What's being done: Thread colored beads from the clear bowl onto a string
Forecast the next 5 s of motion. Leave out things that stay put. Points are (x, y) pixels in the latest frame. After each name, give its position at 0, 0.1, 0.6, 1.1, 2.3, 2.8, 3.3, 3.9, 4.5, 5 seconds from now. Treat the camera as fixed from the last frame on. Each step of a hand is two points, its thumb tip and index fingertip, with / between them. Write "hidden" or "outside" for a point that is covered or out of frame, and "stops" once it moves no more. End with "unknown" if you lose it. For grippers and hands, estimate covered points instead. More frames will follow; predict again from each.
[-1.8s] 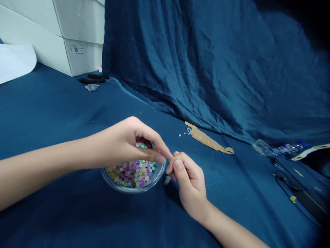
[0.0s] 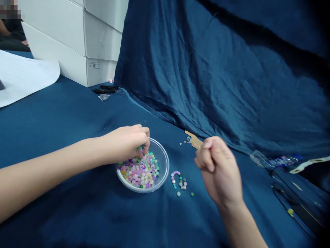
clear string with colored beads: (179, 181) (181, 181) (182, 175) hidden hidden hidden (185, 173) hidden hidden hidden
left hand: (140, 155)/(143, 156) (140, 155)/(142, 157) (166, 146)/(167, 146) (172, 165)/(174, 161) (169, 161)/(178, 155) (177, 164)/(179, 154) (149, 151)/(151, 153) (150, 150)/(150, 153) (171, 163)/(179, 160) (173, 166)/(182, 161)
right hand: (214, 139)/(207, 149) (193, 144)/(185, 156) (179, 155)/(171, 165) (180, 163)/(171, 173) (173, 162)/(170, 179) (172, 165)/(166, 167) (188, 153)/(182, 164) (181, 158)/(176, 169) (183, 166)/(181, 180) (182, 167)/(176, 182)

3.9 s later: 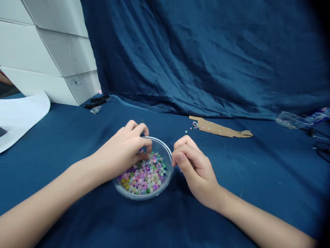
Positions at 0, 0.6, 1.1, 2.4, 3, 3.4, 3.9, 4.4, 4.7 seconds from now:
left hand: (147, 151)/(148, 154) (163, 163)/(170, 158) (165, 167)/(173, 158) (166, 166)/(171, 157) (165, 167)/(170, 159) (165, 161)/(171, 159) (167, 161)/(173, 159) (169, 166)/(177, 162) (169, 166)/(177, 164)
right hand: (175, 153)/(173, 168) (177, 164)/(180, 180) (174, 165)/(174, 184) (175, 164)/(176, 185) (172, 163)/(173, 185) (170, 158)/(172, 181) (170, 157)/(174, 181) (168, 157)/(173, 181) (165, 160)/(173, 184)

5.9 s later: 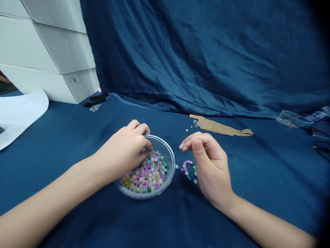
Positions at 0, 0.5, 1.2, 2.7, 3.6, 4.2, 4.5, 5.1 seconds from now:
small pale bead: hidden hidden hidden hidden hidden hidden (156, 149) (162, 159)
left hand: (147, 150)/(150, 153) (161, 151)/(161, 152) (165, 163)/(171, 159) (168, 163)/(174, 158) (140, 165)/(139, 163) (140, 158)/(139, 160) (156, 150)/(158, 149) (164, 163)/(171, 160)
right hand: (192, 139)/(185, 150) (176, 153)/(175, 168) (177, 165)/(178, 180) (171, 162)/(177, 177) (189, 143)/(185, 161) (182, 149)/(180, 166) (180, 155)/(177, 172) (177, 165)/(174, 183)

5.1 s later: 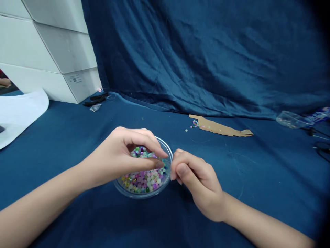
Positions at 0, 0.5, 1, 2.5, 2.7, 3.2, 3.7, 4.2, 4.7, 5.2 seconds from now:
left hand: (162, 164)/(169, 160) (166, 164)/(175, 158) (167, 166)/(172, 157) (136, 170)/(136, 171) (135, 168)/(135, 172) (136, 167)/(139, 171) (165, 167)/(166, 160) (166, 168)/(172, 162) (168, 170)/(171, 162) (169, 170)/(170, 163)
right hand: (175, 166)/(172, 184) (175, 162)/(173, 180) (174, 159)/(175, 179) (180, 151)/(177, 169) (178, 152)/(176, 170) (176, 154)/(175, 171) (179, 163)/(179, 180) (177, 169)/(177, 188) (173, 167)/(176, 188) (169, 162)/(169, 177)

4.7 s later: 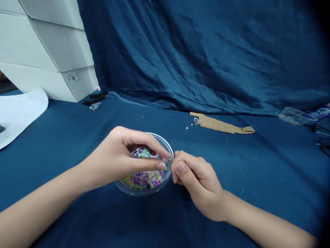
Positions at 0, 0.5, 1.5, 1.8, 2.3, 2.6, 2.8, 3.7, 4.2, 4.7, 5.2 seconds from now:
left hand: (168, 168)/(170, 160) (168, 167)/(170, 161) (134, 167)/(136, 173) (143, 161)/(143, 166) (164, 161)/(166, 161) (165, 163)/(166, 162) (166, 163)/(167, 160) (166, 165)/(164, 163) (166, 163)/(166, 162) (165, 161)/(173, 159) (167, 161)/(172, 161)
right hand: (173, 165)/(175, 186) (169, 159)/(169, 175) (184, 147)/(181, 164) (179, 150)/(178, 167) (172, 159)/(172, 176) (173, 159)/(175, 179) (175, 158)/(175, 179) (176, 155)/(174, 174) (175, 156)/(176, 175) (169, 157)/(178, 178) (167, 156)/(176, 177)

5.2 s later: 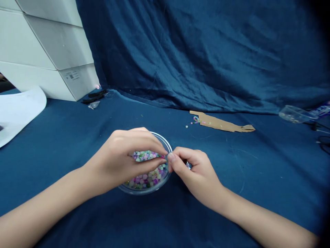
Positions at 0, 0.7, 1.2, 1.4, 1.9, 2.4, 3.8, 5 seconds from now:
clear string with colored beads: (188, 165) (186, 165) (185, 165) (186, 166) (181, 166) hidden hidden hidden
bright pink bead: (163, 156) (165, 154) (178, 165) hidden hidden hidden hidden hidden
left hand: (166, 159)/(171, 159) (165, 159)/(175, 153) (149, 157)/(156, 163) (145, 169)/(150, 174) (153, 167)/(152, 168) (165, 158)/(166, 156) (167, 159)/(164, 155) (170, 162)/(164, 158)
right hand: (166, 154)/(176, 175) (170, 150)/(172, 169) (181, 145)/(179, 162) (189, 141)/(185, 160) (179, 148)/(179, 168) (172, 160)/(175, 179) (173, 161)/(169, 183) (174, 158)/(172, 179)

